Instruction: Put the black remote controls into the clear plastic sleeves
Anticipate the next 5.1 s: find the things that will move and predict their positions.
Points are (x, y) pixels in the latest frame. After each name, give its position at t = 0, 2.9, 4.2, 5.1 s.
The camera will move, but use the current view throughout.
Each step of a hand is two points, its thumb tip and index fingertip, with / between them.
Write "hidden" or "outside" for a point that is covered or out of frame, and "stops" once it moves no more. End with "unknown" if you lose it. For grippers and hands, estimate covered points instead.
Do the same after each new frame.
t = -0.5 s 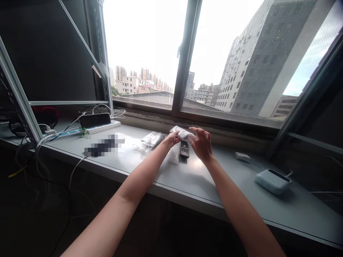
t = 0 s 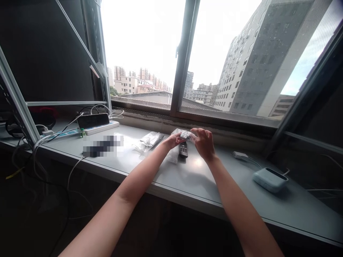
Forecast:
black remote control: (185, 135) (200, 144) (191, 148) (190, 148)
clear plastic sleeve: (182, 134) (172, 148) stops
left hand: (181, 133)/(184, 133) (173, 140)/(171, 134) (173, 149)/(179, 147) (165, 139)/(160, 139)
right hand: (194, 137)/(189, 135) (198, 138)/(199, 142) (190, 149)/(192, 146) (189, 149)/(192, 145)

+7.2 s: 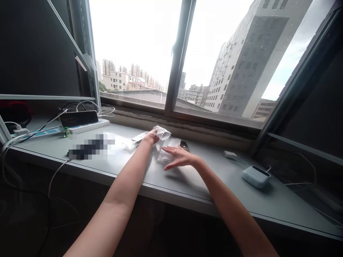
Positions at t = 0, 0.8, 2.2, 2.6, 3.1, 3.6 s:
black remote control: (161, 133) (161, 133) (162, 134) (169, 135) (172, 133) (176, 132)
clear plastic sleeve: (169, 148) (165, 151) stops
clear plastic sleeve: (161, 133) (161, 133) (162, 133) (168, 134) (171, 133) (173, 131)
right hand: (163, 167)/(161, 147) (163, 152)/(159, 150) (173, 140)/(171, 142) (179, 138)/(176, 139) (181, 139)/(175, 137) (186, 135)/(181, 133)

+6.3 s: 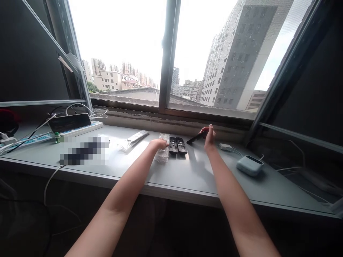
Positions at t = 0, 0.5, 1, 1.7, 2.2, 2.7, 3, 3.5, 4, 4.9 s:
black remote control: (197, 138) (191, 148) stops
black remote control: (138, 137) (138, 137) (138, 137) (138, 137) (140, 136) (152, 122) (159, 130) (162, 130) (166, 130) (170, 130)
clear plastic sleeve: (135, 139) (135, 139) (135, 139) (135, 139) (138, 139) (151, 125) (159, 131) (162, 131) (165, 131) (168, 130)
left hand: (170, 141)/(169, 139) (169, 147)/(169, 141) (167, 142)/(170, 138) (149, 134)/(145, 130) (150, 135)/(149, 134) (152, 121)/(153, 122) (154, 125)/(156, 124) (160, 127)/(161, 126) (161, 128)/(164, 127) (165, 126)/(165, 124)
right hand: (211, 123)/(203, 130) (190, 137)/(189, 140) (186, 143)/(187, 141) (184, 143)/(186, 141) (184, 143)/(187, 141) (187, 137)/(191, 132) (176, 135)/(173, 135) (173, 137)/(172, 138) (174, 134)/(173, 136) (178, 134)/(175, 137)

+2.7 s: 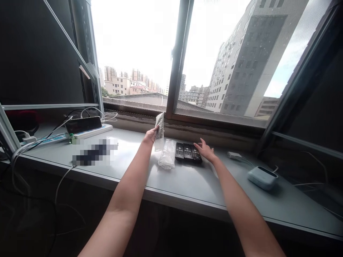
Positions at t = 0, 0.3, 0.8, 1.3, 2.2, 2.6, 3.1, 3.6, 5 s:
black remote control: (159, 126) (166, 134) (170, 135) (173, 135) (177, 135) (179, 132) (179, 132) (177, 135) (214, 136)
clear plastic sleeve: (159, 130) (166, 136) (170, 136) (173, 136) (177, 135) (178, 131) (178, 131) (175, 134) (156, 142)
left hand: (159, 125)/(160, 126) (162, 129)/(164, 128) (167, 131)/(169, 131) (168, 132)/(171, 131) (172, 131)/(173, 129) (177, 129)/(177, 127) (174, 129)/(178, 129) (167, 129)/(172, 128) (162, 130)/(165, 127)
right hand: (194, 143)/(198, 138) (183, 141)/(180, 140) (181, 142)/(179, 143) (181, 140)/(180, 141) (185, 140)/(182, 143) (188, 138)/(182, 136) (188, 138)/(185, 139) (184, 142)/(180, 142) (231, 141)/(223, 141)

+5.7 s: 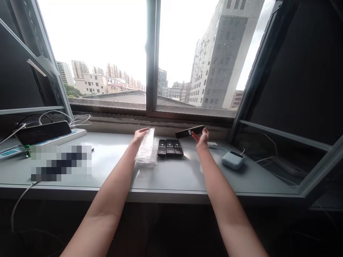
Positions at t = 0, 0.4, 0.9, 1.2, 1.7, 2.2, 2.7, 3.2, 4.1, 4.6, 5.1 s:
black remote control: (190, 132) (189, 136) (187, 144) (185, 144) (183, 146) stops
clear plastic sleeve: (146, 144) (147, 148) (148, 152) (149, 151) (149, 151) (149, 151) (149, 151) (149, 148) (156, 136) (160, 136) (161, 137)
right hand: (205, 128)/(202, 127) (195, 132)/(190, 133) (188, 144)/(186, 140) (188, 147)/(184, 139) (186, 147)/(183, 144) (191, 142)/(188, 142) (158, 148)/(157, 141) (154, 137)/(154, 138) (162, 137)/(162, 136) (161, 137)/(161, 134) (165, 138)/(162, 133)

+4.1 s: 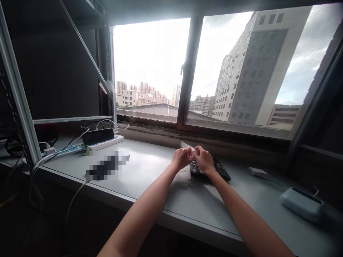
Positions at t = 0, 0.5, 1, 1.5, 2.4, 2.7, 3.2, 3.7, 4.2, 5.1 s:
clear plastic sleeve: (188, 150) (192, 151) (194, 152) (183, 148) (176, 142) (178, 140) (175, 141) (177, 139) (179, 136) (181, 138)
left hand: (193, 154)/(191, 157) (190, 153)/(190, 154) (191, 155)/(191, 155) (183, 139)/(188, 147) (168, 137)/(183, 140) (175, 136)/(184, 141) (171, 138)/(179, 138) (173, 136)/(182, 138) (175, 136)/(189, 139) (179, 138)/(189, 138)
right hand: (195, 152)/(194, 151) (194, 152)/(193, 148) (198, 154)/(194, 147) (191, 155)/(182, 148) (190, 152)/(187, 142) (190, 152)/(187, 141) (190, 153)/(186, 143) (192, 152)/(187, 141) (192, 151)/(189, 144) (193, 150)/(192, 149)

